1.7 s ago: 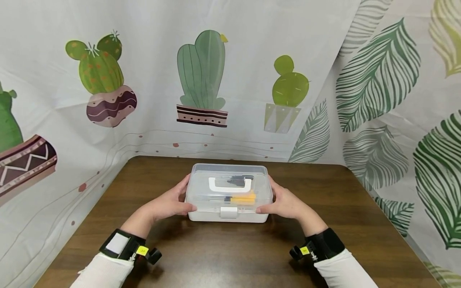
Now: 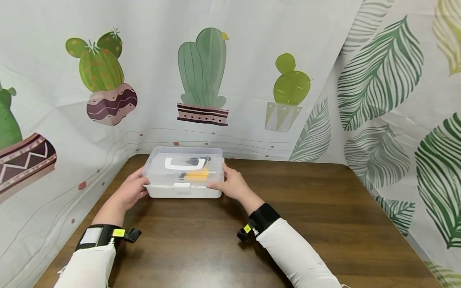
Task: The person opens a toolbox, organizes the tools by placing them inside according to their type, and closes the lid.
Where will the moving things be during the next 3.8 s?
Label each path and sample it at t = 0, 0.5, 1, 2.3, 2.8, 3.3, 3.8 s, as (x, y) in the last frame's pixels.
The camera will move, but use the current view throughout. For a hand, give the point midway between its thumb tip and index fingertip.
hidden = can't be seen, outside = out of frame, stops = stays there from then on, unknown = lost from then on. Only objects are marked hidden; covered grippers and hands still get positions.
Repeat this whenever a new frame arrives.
white plastic toolbox with clear lid: (184, 172) (172, 168) stops
left hand: (148, 172) (134, 170) (129, 169) (150, 163) (176, 172) (181, 178) (187, 176)
right hand: (210, 172) (196, 169) (192, 169) (211, 186) (230, 187) (234, 186) (236, 187)

